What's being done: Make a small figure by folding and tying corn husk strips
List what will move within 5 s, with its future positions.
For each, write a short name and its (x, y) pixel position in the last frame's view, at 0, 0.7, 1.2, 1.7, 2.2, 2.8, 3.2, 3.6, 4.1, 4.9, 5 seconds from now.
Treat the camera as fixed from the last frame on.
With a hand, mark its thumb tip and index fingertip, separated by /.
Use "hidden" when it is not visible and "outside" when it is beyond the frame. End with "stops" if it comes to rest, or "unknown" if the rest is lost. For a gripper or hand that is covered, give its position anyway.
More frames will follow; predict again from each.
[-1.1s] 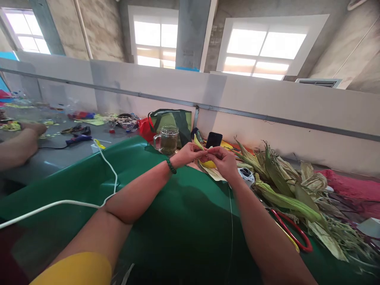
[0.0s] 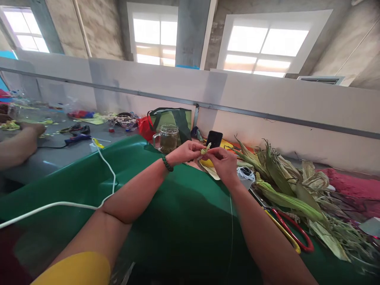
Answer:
small pale green corn husk figure: (205, 150) (205, 148) (208, 149) (208, 147) (206, 145) (208, 146) (209, 147) (209, 146) stops
left hand: (209, 156)/(211, 155) (208, 151)/(209, 150) (207, 152)/(212, 149) (209, 152)/(212, 147) (208, 149)/(209, 144) (212, 152)/(208, 147) (214, 153)/(208, 148) (215, 153)/(210, 149) (216, 152)/(211, 147) (214, 147)/(211, 146) (214, 148)/(211, 146)

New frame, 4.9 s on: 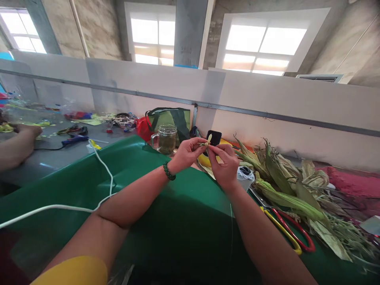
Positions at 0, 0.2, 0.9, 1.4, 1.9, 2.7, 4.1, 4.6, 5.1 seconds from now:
small pale green corn husk figure: (207, 143) (208, 143) (210, 147) (208, 149) (207, 153) (208, 153) (208, 151) (210, 153) (212, 155)
left hand: (213, 147)/(209, 146) (213, 147)/(209, 146) (213, 150)/(212, 148) (213, 150)/(212, 149) (214, 155)/(212, 152) (212, 155)/(211, 152) (211, 157)/(213, 149) (217, 155)/(207, 154) (216, 156)/(211, 153)
right hand: (210, 149)/(205, 147) (211, 149)/(208, 149) (213, 147)/(213, 152) (212, 149)/(207, 148) (210, 152)/(209, 154) (210, 151)/(209, 152) (209, 152)/(209, 149) (212, 151)/(211, 153) (214, 151)/(213, 153)

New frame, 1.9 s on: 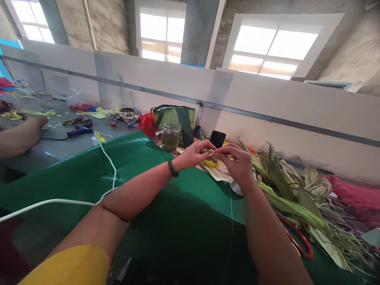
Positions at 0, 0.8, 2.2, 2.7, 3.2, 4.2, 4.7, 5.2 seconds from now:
left hand: (219, 155)/(216, 153) (216, 156)/(215, 152) (215, 157)/(217, 149) (222, 156)/(211, 154) (221, 157)/(216, 154) (217, 148)/(208, 149) stops
right hand: (215, 152)/(214, 154) (215, 151)/(214, 152) (213, 152)/(213, 149) (217, 151)/(216, 154) (218, 152)/(217, 153) (213, 152)/(215, 147) (218, 150)/(217, 150) (221, 148)/(217, 145)

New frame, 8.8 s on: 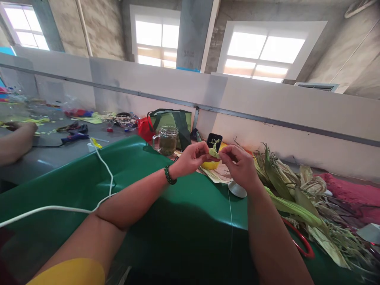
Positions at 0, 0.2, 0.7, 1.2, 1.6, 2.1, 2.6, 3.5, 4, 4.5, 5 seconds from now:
left hand: (217, 156)/(207, 157) (218, 159)/(208, 158) (215, 161)/(208, 160) (212, 160)/(207, 160) (215, 159)/(207, 158) (214, 154)/(206, 154) (217, 157)/(206, 158) (216, 155)/(205, 156) (212, 149)/(201, 152) (214, 151)/(203, 153) (216, 157)/(206, 157)
right hand: (221, 153)/(221, 158) (222, 153)/(222, 157) (215, 153)/(219, 153) (212, 156)/(210, 157) (217, 147)/(219, 150) (216, 148)/(217, 152) (218, 149)/(218, 151) (219, 145)/(221, 147) (204, 157)/(204, 162) (214, 149)/(213, 154) (217, 148)/(218, 153)

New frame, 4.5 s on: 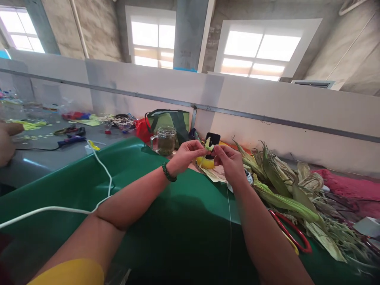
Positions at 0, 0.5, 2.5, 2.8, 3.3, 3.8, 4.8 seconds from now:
small pale green corn husk figure: (209, 147) (210, 153) (212, 158) (210, 159) (206, 156) (207, 156) (208, 153)
right hand: (211, 148)/(211, 154) (214, 147)/(216, 152) (216, 148)/(217, 152) (211, 150)/(213, 153) (218, 144)/(216, 151) (208, 155)/(212, 160) (202, 158)/(204, 164)

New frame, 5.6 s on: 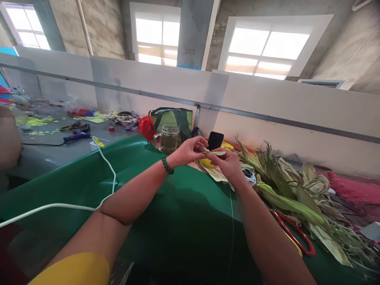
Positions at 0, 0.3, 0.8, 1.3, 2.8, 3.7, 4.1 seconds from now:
small pale green corn husk figure: (212, 153) (214, 153) (213, 153) (210, 145) (208, 151) (206, 155) (206, 153)
left hand: (210, 157)/(208, 149) (210, 157)/(209, 145) (212, 158)/(211, 143) (210, 142)/(206, 135) (211, 157)/(210, 155) (213, 146)/(210, 153) (215, 153)/(208, 157)
right hand: (206, 153)/(208, 154) (205, 155)/(209, 152) (207, 154)/(210, 153) (212, 149)/(215, 147) (212, 149)/(214, 155) (207, 153)/(210, 154) (206, 152)/(209, 158)

